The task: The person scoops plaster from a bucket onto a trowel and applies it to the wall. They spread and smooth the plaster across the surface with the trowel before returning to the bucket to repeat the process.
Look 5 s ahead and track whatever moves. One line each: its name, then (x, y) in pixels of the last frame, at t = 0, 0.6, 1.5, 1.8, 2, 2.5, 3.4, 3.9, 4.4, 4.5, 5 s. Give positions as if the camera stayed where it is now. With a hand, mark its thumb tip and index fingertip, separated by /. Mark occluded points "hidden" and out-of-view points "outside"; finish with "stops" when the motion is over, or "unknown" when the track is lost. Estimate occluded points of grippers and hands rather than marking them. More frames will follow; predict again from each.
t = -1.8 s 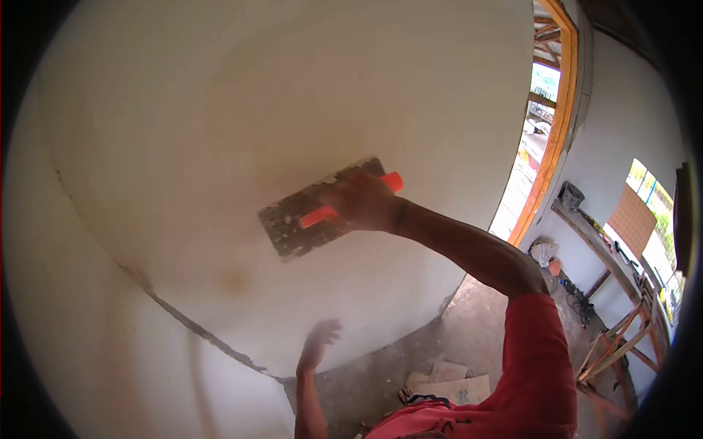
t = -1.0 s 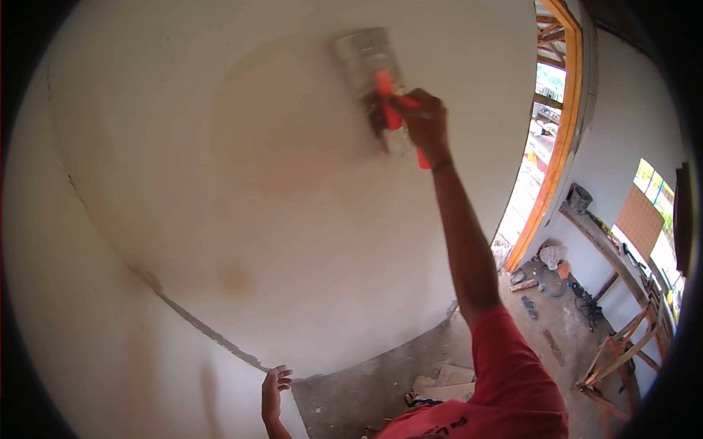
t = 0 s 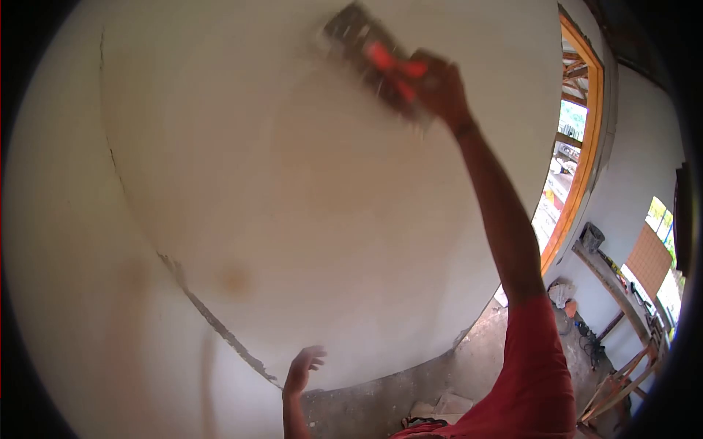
rectangular plastering trowel with orange handle: (380, 65) (356, 177) (400, 192) (447, 125) (371, 124) (401, 175) (404, 165) (446, 118) (434, 103) (464, 68) (409, 264)
left hand: (310, 351)/(323, 349) (343, 337)/(356, 336) (343, 360)/(355, 359) (316, 375)/(328, 375) (314, 368)/(326, 369) (345, 361)/(355, 363) (381, 339)/(392, 341) (305, 390)/(314, 393) (312, 391)/(320, 400) (297, 409)/(307, 420) (398, 388)/(403, 385)
right hand: (381, 81)/(395, 77) (366, 186)/(365, 160) (413, 200)/(399, 188) (456, 150)/(461, 146) (390, 144)/(400, 134) (413, 186)/(409, 176) (415, 183)/(416, 170) (451, 133)/(454, 137) (437, 131)/(445, 121) (460, 74)/(466, 72) (399, 273)/(390, 263)

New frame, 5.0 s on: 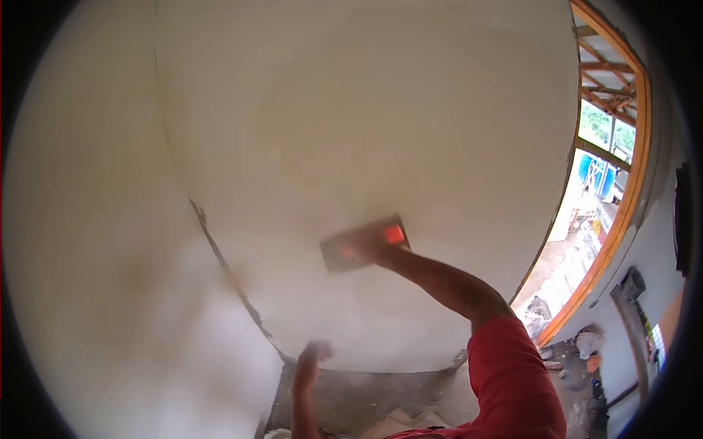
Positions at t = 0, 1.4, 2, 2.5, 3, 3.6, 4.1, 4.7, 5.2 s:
rectangular plastering trowel with orange handle: (365, 244) (347, 380) (298, 428) (250, 391) (230, 397) (259, 397) outside outside outside
left hand: (314, 348)/(325, 351) outside outside/(268, 435) (255, 403)/(247, 397) (249, 397)/(243, 394) (252, 404)/(249, 399) outside outside outside
right hand: (351, 248)/(347, 238) (348, 384)/(348, 378) (290, 432)/(291, 428) (265, 407)/(260, 407) (360, 396)/(364, 398) (389, 429)/(391, 432) (354, 426)/(356, 429) (299, 438)/(302, 436) (298, 437)/(299, 435)

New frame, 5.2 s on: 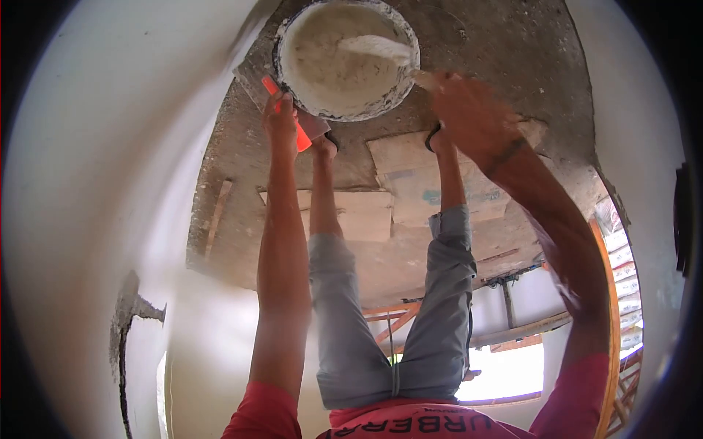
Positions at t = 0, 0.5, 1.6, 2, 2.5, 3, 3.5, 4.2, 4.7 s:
rectangular plastering trowel with orange handle: (281, 105) (308, 101) (312, 107) (269, 168) (276, 151) (260, 159) (248, 172) (243, 158) (254, 168)
pointed trowel with wooden handle: (387, 52) (430, 62) (408, 107) (396, 94) (391, 76) (343, 83) (315, 86) (349, 103) (352, 94)
plaster-coated black bucket: (345, 59) (393, 69) (379, 64) (340, 68) stops
left hand: (287, 95)/(287, 91) (349, 102)/(342, 99) (331, 104)/(324, 100) (277, 168)/(264, 157) (271, 158)/(261, 152) (252, 177)/(255, 164) (238, 192)/(241, 171) (234, 166)/(240, 148) (244, 176)/(247, 160)
right hand: (440, 106)/(445, 94) (462, 106)/(462, 103) (449, 155)/(446, 156) (445, 156)/(448, 143) (404, 110)/(411, 94) (340, 124)/(348, 120) (311, 118)/(303, 128) (358, 155)/(361, 151) (362, 131)/(366, 126)

